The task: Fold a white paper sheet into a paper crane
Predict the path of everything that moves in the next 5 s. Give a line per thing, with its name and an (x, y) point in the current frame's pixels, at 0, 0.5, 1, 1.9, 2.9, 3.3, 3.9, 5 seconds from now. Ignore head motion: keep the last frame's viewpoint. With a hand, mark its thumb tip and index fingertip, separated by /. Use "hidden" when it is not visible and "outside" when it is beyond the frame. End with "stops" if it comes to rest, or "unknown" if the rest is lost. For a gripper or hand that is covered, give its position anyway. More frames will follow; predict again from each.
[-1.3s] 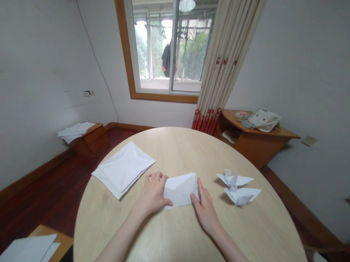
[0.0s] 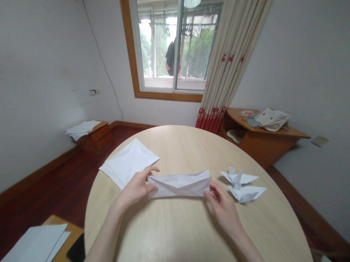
white origami paper sheet: (179, 186) (183, 181) (184, 182) (185, 187) (186, 189) (186, 190) (186, 189) (177, 195)
left hand: (155, 186)/(158, 172) (157, 171)/(157, 161) (162, 174)/(163, 160) (163, 182)/(176, 176) (171, 188)/(170, 188) (173, 189)/(173, 189) (182, 199)/(179, 198) (170, 183)/(168, 185)
right hand: (205, 190)/(203, 185) (208, 190)/(207, 190) (208, 191)/(204, 187) (206, 193)/(201, 189) (207, 189)/(205, 189) (208, 189)/(206, 189) (205, 190)/(202, 190) (204, 195)/(197, 193)

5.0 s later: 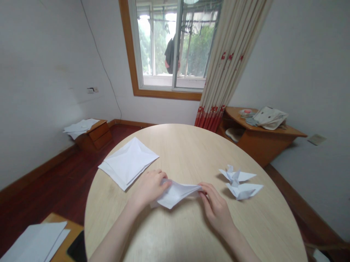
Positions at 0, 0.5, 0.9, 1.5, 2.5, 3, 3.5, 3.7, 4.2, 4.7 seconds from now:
white origami paper sheet: (176, 193) (173, 191) (176, 192) (188, 184) (189, 196) (189, 207) (190, 202) (187, 199) (184, 201) (183, 205)
left hand: (169, 180)/(168, 183) (162, 176)/(156, 184) (169, 172)/(169, 180) (178, 202)/(181, 172) (176, 194)/(187, 192) (175, 198)/(190, 193) (181, 189)/(180, 198) (176, 187)/(175, 196) (171, 187)/(174, 189) (171, 190)/(174, 188)
right hand: (203, 193)/(196, 191) (202, 194)/(195, 191) (201, 194)/(196, 192) (203, 192)/(198, 190) (201, 197)/(202, 187) (199, 205)/(194, 203) (203, 197)/(204, 202) (198, 196)/(199, 202) (198, 193)/(200, 202) (196, 201)/(195, 203)

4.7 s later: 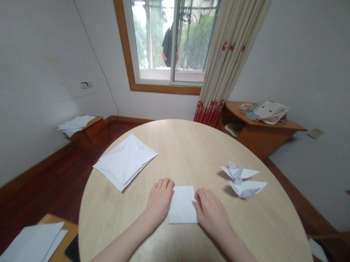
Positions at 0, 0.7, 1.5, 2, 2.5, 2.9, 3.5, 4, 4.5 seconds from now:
white origami paper sheet: (183, 205) (180, 198) (179, 194) (179, 192) (179, 192) (180, 196) (181, 201) (181, 201) (181, 205)
left hand: (171, 190)/(173, 187) (170, 200)/(174, 187) (171, 190)/(177, 176) (166, 193)/(181, 183) (166, 195)/(180, 183) (179, 221)/(181, 183) (180, 199)/(181, 188) (171, 198)/(181, 186) (173, 192)/(178, 183)
right hand: (197, 200)/(196, 202) (189, 205)/(181, 187) (186, 194)/(178, 182) (186, 191)/(181, 180) (183, 200)/(179, 181) (183, 216)/(180, 185) (187, 201)/(180, 191) (194, 198)/(182, 193) (190, 194)/(183, 192)

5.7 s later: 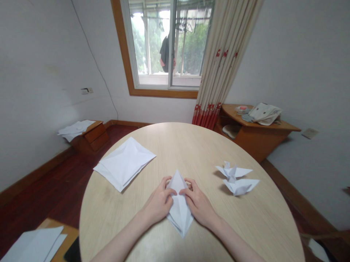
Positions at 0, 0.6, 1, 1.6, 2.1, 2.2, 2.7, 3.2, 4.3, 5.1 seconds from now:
white origami paper sheet: (180, 204) (179, 203) (179, 203) (178, 203) (178, 201) (178, 201) (176, 199) (176, 198) (184, 193) (183, 192)
left hand: (169, 198)/(179, 198) (167, 196)/(173, 197) (167, 196)/(170, 197) (164, 199)/(169, 197) (166, 204)/(171, 194) (166, 203)/(172, 194) (162, 198)/(177, 191) (164, 195)/(175, 192) (178, 202)/(175, 202) (177, 199)/(173, 199)
right hand: (187, 194)/(179, 196) (190, 195)/(183, 196) (191, 196)/(185, 197) (194, 202)/(187, 203) (196, 201)/(187, 200) (194, 201)/(186, 199) (188, 204)/(178, 196) (186, 208)/(182, 207) (188, 196)/(187, 202) (185, 196)/(185, 197)

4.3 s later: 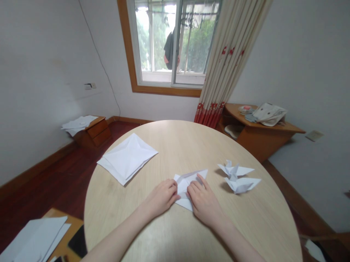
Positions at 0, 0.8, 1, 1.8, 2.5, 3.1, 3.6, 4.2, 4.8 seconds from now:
white origami paper sheet: (185, 188) (184, 188) (183, 188) (183, 189) (178, 187) (179, 185) stops
left hand: (179, 197)/(176, 197) (179, 194)/(174, 194) (178, 196)/(174, 193) (175, 195)/(176, 192) (167, 189)/(168, 187) (171, 192)/(178, 195) (176, 194)/(177, 196) (176, 194)/(175, 197) (174, 191)/(175, 195)
right hand: (189, 192)/(188, 197) (186, 192)/(186, 193) (186, 192)/(185, 193) (190, 190)/(187, 191) (188, 196)/(182, 196) (188, 197)/(178, 196) (191, 202)/(179, 194) (201, 194)/(192, 193) (200, 193)/(192, 195)

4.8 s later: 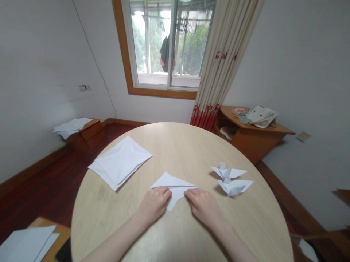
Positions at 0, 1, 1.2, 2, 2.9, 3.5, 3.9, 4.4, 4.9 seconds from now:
white origami paper sheet: (174, 189) (175, 190) (175, 191) (174, 188) (173, 191) (175, 194) (175, 197) stops
left hand: (167, 196)/(168, 200) (168, 194)/(174, 180) (169, 194)/(175, 181) (173, 196)/(174, 182) (174, 203)/(175, 190) (174, 204)/(176, 197) (175, 198)/(175, 200) (174, 195)/(174, 199) (173, 197)/(174, 197)
right hand: (194, 197)/(186, 199) (183, 195)/(178, 178) (182, 195)/(175, 179) (178, 196)/(173, 182) (179, 199)/(176, 184) (181, 201)/(176, 188) (181, 198)/(176, 191) stops

